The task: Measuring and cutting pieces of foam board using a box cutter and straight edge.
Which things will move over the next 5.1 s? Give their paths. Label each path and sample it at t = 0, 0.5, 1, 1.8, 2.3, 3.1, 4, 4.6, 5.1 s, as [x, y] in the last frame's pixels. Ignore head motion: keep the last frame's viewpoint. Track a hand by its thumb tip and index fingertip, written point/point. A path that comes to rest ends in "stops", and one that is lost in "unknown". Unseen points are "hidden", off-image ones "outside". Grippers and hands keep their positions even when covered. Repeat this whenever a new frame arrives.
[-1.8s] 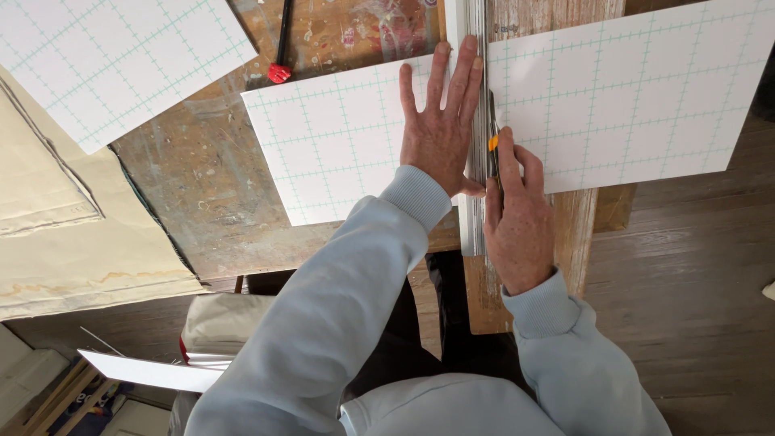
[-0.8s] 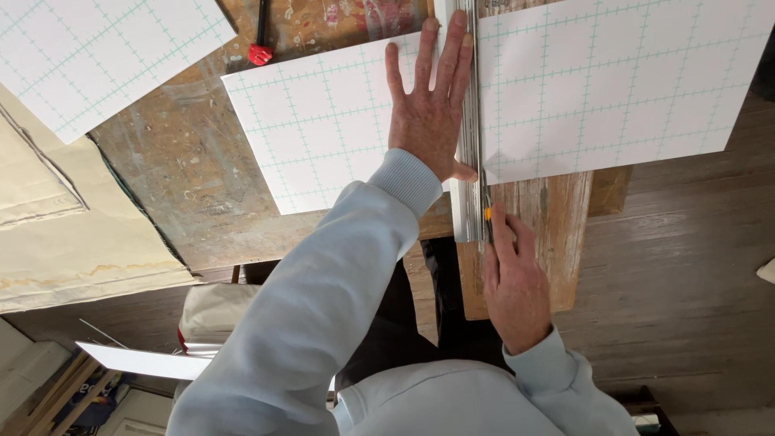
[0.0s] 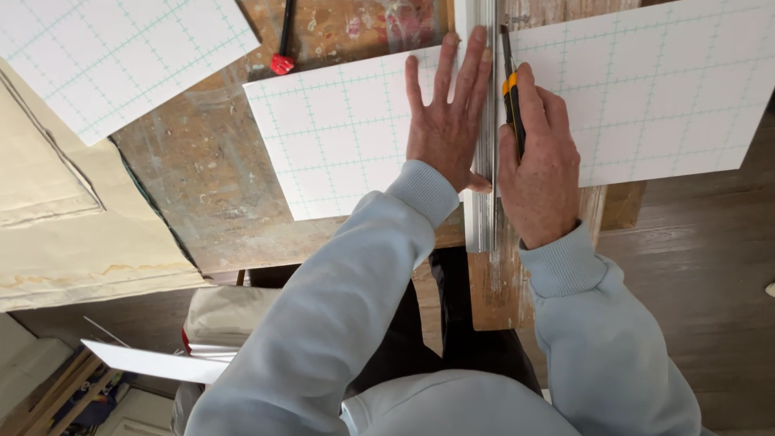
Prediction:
yellow and black box cutter: [511, 94] [501, 97] [499, 136] [499, 245] [525, 122] [502, 117] [497, 240] [521, 111] [501, 111]
left hand: [483, 186]/[482, 52] [479, 185]/[483, 51] [477, 188]/[480, 55] [482, 192]/[481, 56] [485, 194]/[483, 62] stops
right hand: [507, 126]/[528, 64] [497, 131]/[515, 72] [495, 170]/[512, 117] [496, 274]/[508, 232] [520, 154]/[542, 93] [500, 151]/[515, 94] [495, 270]/[506, 231] [516, 141]/[536, 81] [502, 139]/[514, 82]

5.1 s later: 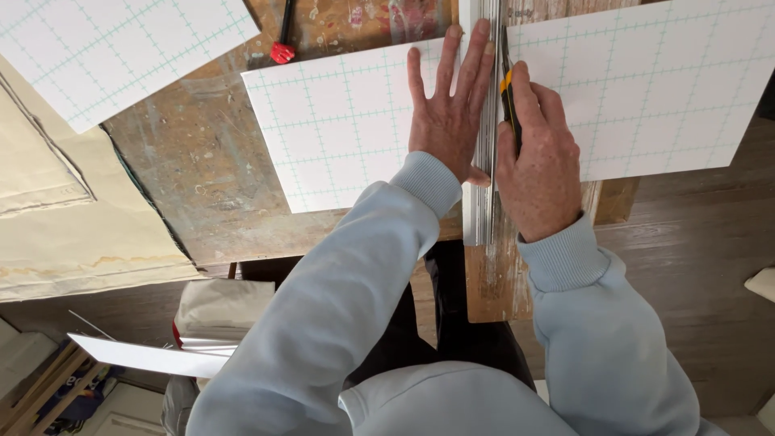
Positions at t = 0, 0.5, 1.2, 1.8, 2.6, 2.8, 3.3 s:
yellow and black box cutter: [507, 92] [503, 124] [500, 231] [521, 95] [503, 125] [501, 154] [499, 250]
metal straight edge: [484, 121] [480, 129] [485, 131] [490, 129] [481, 136] stops
right hand: [508, 122]/[521, 62] [501, 158]/[516, 103] [497, 263]/[509, 221] [518, 127]/[538, 63] [504, 155]/[518, 101] [501, 188]/[515, 136] [499, 278]/[509, 237]

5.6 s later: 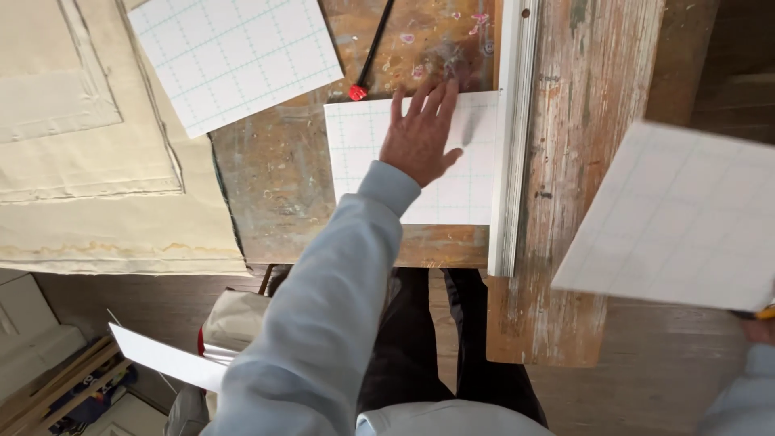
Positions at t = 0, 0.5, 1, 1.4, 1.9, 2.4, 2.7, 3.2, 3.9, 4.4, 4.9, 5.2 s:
yellow and black box cutter: hidden [717, 282] [604, 226] [430, 209] [385, 100] [364, 79] [369, 79] [329, 116] [347, 139] [346, 156] [322, 152] [239, 155]
gridded foam board piece: hidden [581, 248] [457, 242] [319, 248] [277, 127] [278, 90] [280, 92] [205, 138] [231, 177] [271, 165] [194, 180] [199, 180]
gridded foam board piece: [414, 160] [392, 193] [317, 223] [286, 200] [239, 49] [218, 70] [201, 87] [165, 123] [221, 171] [248, 162] [192, 175] [165, 182]
gridded foam board piece: [236, 51] [236, 51] [236, 51] [236, 51] [252, 26] hidden hidden hidden [239, 159] [279, 150] [221, 162] [228, 163]
left hand: [463, 157]/[455, 81] [422, 124]/[421, 99] [323, 188]/[328, 178] [294, 182]/[302, 171] [213, 126]/[206, 103] [256, 124]/[198, 106] [226, 111]/[217, 101] [126, 156]/[112, 121] [188, 207]/[124, 158] [212, 186]/[160, 161] [177, 194]/[145, 167] [182, 190]/[158, 166]

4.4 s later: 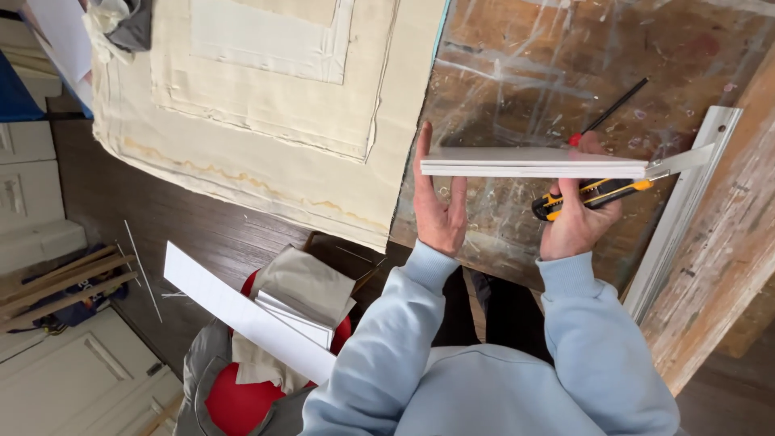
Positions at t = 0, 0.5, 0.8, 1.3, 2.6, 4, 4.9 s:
yellow and black box cutter: [603, 191] [707, 207] [637, 182] [596, 193] [571, 184] [670, 159] [590, 190]
gridded foam board piece: [533, 173] [511, 172] [510, 173] [489, 170] [480, 184] [514, 192] [497, 180]
gridded foam board piece: [533, 167] [512, 166] [511, 168] [488, 165] [481, 171] [514, 181] [497, 174]
gridded foam board piece: [521, 156] [513, 162] [508, 168] [482, 165] [475, 172] [510, 174] [501, 169]
left hand: [466, 171]/[421, 126] [471, 176]/[422, 130] [467, 171]/[426, 132] [464, 169]/[409, 126] [465, 183]/[424, 146] [465, 189]/[438, 147] [452, 184]/[436, 171]
right hand: [566, 166]/[589, 150] [623, 192]/[658, 157] [585, 186]/[593, 161] [574, 185]/[580, 164] [578, 188]/[575, 167] [605, 165]/[608, 154] [574, 176]/[577, 158]

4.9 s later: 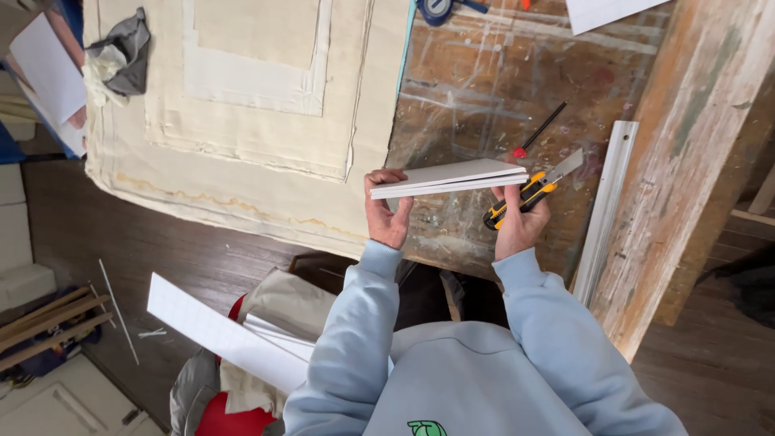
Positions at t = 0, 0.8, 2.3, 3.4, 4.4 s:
yellow and black box cutter: [529, 193] [523, 192] [554, 183] [553, 206] hidden
gridded foam board piece: [451, 188] [451, 183] [465, 197] [459, 205] hidden
left hand: [412, 193]/[396, 182] [410, 185]/[400, 183] [429, 215]/[408, 193] [405, 217]/[388, 206] outside
right hand: [514, 181]/[516, 166] [502, 178]/[511, 169] [520, 184]/[527, 167] [531, 224]/[543, 208] unknown

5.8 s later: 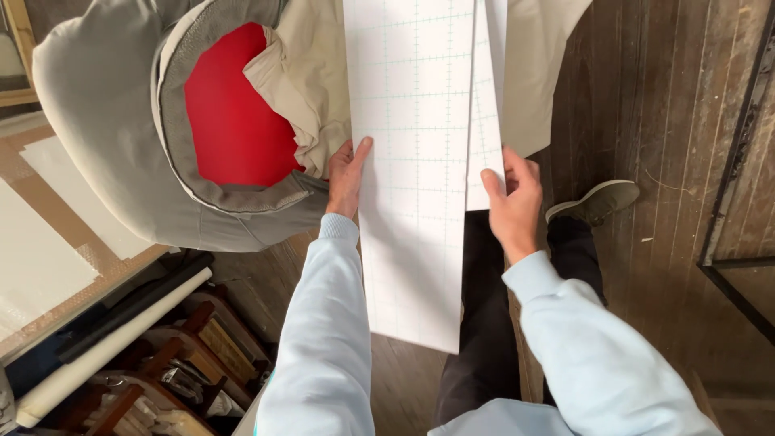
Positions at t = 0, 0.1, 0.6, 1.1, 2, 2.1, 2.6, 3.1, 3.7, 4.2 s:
gridded foam board piece: [486, 115] [486, 115] [641, 229] outside outside outside outside outside outside outside
long foam board strip: [409, 145] [408, 149] [366, 85] outside stops
left hand: [368, 139]/[372, 139] [363, 138]/[369, 140] [335, 123]/[322, 129] [674, 277]/[668, 226] outside outside outside outside outside outside
right hand: [487, 174]/[507, 146] [494, 173]/[504, 152] [684, 323]/[693, 292] outside outside outside outside outside outside outside

